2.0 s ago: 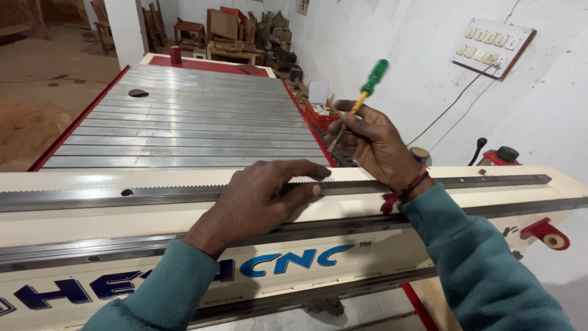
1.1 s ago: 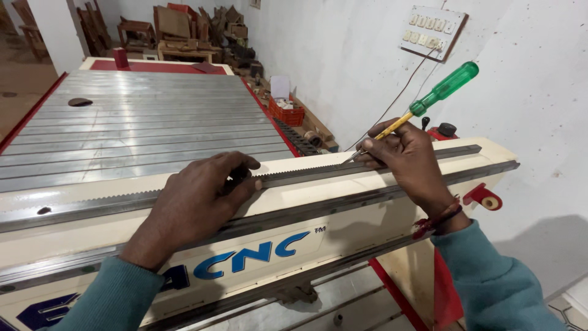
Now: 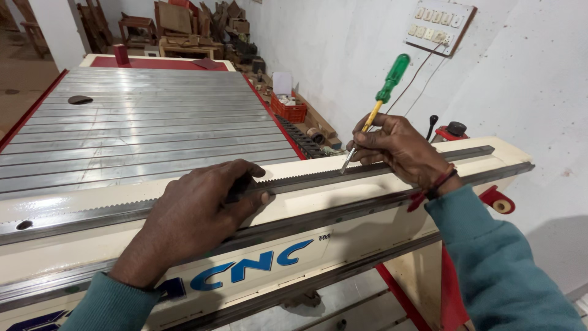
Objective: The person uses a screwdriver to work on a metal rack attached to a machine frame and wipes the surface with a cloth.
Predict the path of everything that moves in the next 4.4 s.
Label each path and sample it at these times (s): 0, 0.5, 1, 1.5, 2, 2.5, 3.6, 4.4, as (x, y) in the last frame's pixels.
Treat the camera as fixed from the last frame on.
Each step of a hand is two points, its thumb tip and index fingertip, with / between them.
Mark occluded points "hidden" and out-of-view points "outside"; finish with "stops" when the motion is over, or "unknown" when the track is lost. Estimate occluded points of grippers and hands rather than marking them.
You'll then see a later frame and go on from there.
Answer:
green-handled screwdriver with yellow shaft: (377, 108) (305, 122) (332, 90) (323, 92) (321, 95) (338, 103) (426, 151) (416, 157)
left hand: (275, 200)/(255, 183) (264, 195)/(249, 180) (263, 191)/(250, 179) (262, 192)/(251, 177) (255, 194)/(248, 182) (253, 194)/(248, 177) (256, 201)/(243, 191) (336, 174)/(324, 166)
right hand: (359, 135)/(357, 131) (317, 140)/(306, 145) (335, 121)/(318, 115) (328, 131)/(311, 127) (326, 132)/(313, 130) (333, 135)/(329, 133) (367, 158)/(372, 164) (366, 165)/(360, 161)

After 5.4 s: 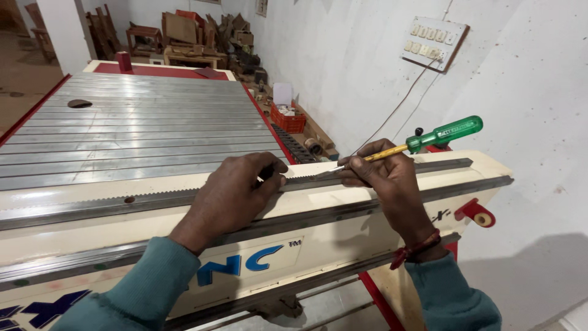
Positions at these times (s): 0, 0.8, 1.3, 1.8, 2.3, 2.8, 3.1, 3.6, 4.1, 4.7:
green-handled screwdriver with yellow shaft: (401, 148) (386, 137) (353, 124) (449, 123) (439, 124) (442, 125) (450, 132) (407, 127) (433, 117) (430, 127)
left hand: (281, 178)/(279, 173) (278, 184)/(273, 186) (278, 186)/(274, 183) (288, 194)/(272, 180) (299, 192)/(279, 177) (305, 192)/(287, 174) (304, 192)/(290, 173) (306, 198)/(287, 179) (295, 194)/(278, 175) (282, 196)/(266, 177)
right hand: (356, 160)/(356, 159) (344, 156)/(344, 155) (332, 146)/(331, 144) (412, 136)/(414, 131) (402, 143)/(402, 143) (403, 146)/(404, 144) (407, 148)/(411, 143) (378, 154)/(376, 150) (400, 138)/(400, 136) (390, 146)/(393, 143)

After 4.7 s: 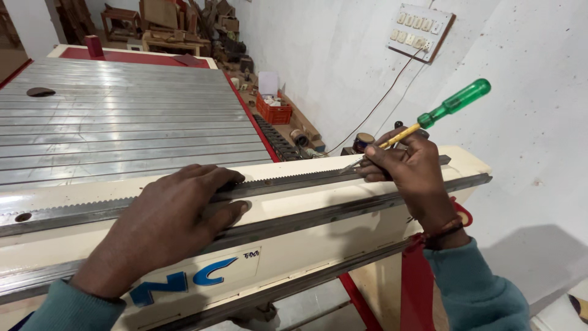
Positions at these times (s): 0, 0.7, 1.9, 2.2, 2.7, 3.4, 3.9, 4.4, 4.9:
green-handled screwdriver with yellow shaft: (415, 127) (392, 111) (384, 78) (392, 87) (395, 92) (417, 78) (398, 96) (394, 101) (422, 75)
left hand: (246, 206)/(231, 182) (258, 214)/(237, 186) (337, 183)/(306, 167) (335, 185)/(309, 166) (336, 189)/(312, 172) (341, 187)/(312, 173) stops
right hand: (372, 147)/(376, 143) (369, 139)/(368, 132) (376, 122)/(363, 113) (378, 134)/(367, 123) (379, 141)/(372, 130) (389, 127)/(385, 115) (378, 141)/(373, 127) (378, 145)/(374, 134) (394, 123)/(392, 112)

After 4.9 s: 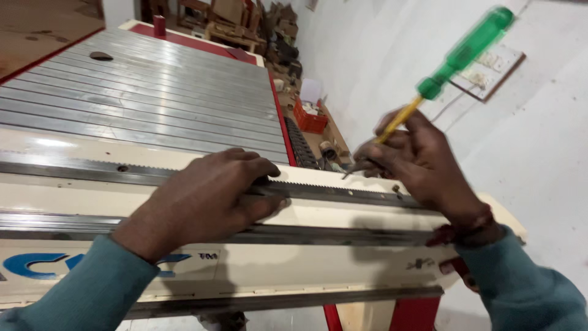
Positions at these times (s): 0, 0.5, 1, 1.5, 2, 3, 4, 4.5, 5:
green-handled screwdriver with yellow shaft: (421, 97) (392, 115) (383, 122) (378, 111) (384, 106) (441, 170) (428, 220) (427, 206) (481, 171)
left hand: (287, 209)/(271, 181) (290, 209)/(273, 180) (290, 209)/(271, 183) (288, 208)/(272, 179) (290, 209)/(271, 186) (297, 215)/(285, 185) (314, 205)/(305, 178) (322, 203)/(308, 194) (321, 210)/(308, 188)
right hand: (376, 147)/(378, 134) (355, 166)/(353, 149) (355, 168)/(350, 151) (354, 164)/(349, 144) (350, 161)/(356, 149) (381, 177)/(376, 184) (363, 203)/(365, 196) (368, 200)/(366, 198) (422, 174)/(421, 166)

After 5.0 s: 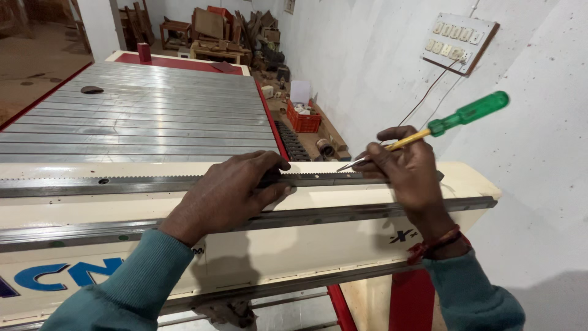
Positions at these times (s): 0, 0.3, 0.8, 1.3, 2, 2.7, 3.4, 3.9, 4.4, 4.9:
green-handled screwdriver with yellow shaft: (424, 132) (401, 136) (408, 146) (366, 121) (409, 146) (396, 131) (337, 124) (360, 108) (364, 106) (345, 98)
left hand: (289, 187)/(278, 172) (291, 188)/(280, 172) (288, 186)/(279, 164) (285, 185)/(282, 158) (285, 187)/(280, 166) (285, 188)/(283, 167) (289, 190)/(284, 162) (286, 188)/(283, 165) (287, 188)/(281, 166) (285, 187)/(278, 171)
right hand: (375, 144)/(377, 138) (351, 153)/(355, 140) (355, 162)/(359, 157) (327, 143)/(325, 141) (358, 157)/(361, 154) (351, 152)/(355, 153) (328, 142)/(320, 148) (343, 128)/(335, 122) (337, 140)/(332, 130) (326, 136)/(326, 134)

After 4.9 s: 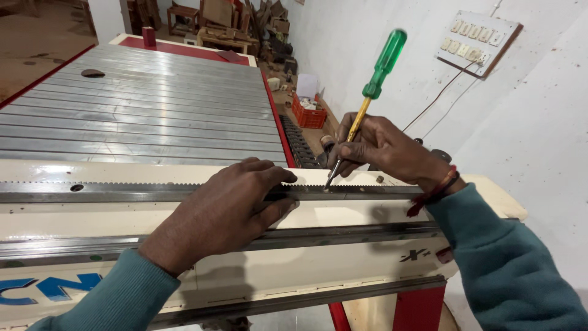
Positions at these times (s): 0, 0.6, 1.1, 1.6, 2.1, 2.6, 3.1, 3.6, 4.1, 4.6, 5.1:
green-handled screwdriver with yellow shaft: (366, 104) (373, 128) (399, 120) (381, 124) (368, 126) (385, 129) (400, 137) (415, 150) (421, 160) (420, 159) (425, 176)
left hand: (293, 205)/(284, 183) (295, 205)/(289, 180) (326, 254)/(327, 208) (297, 214)/(293, 186) (294, 217)/(288, 196) (291, 213)/(283, 205) (294, 222)/(288, 206) (294, 219)/(292, 199) (302, 220)/(300, 188) (300, 220)/(299, 185) (302, 219)/(301, 182)
right hand: (342, 146)/(341, 144) (351, 148)/(345, 154) (379, 120)/(367, 128) (359, 137)/(353, 143) (339, 151)/(342, 152) (344, 155)/(347, 158) (354, 162)/(355, 168) (362, 171)/(355, 162) (365, 172)/(358, 171) (364, 173)/(357, 172) (358, 183)/(358, 182)

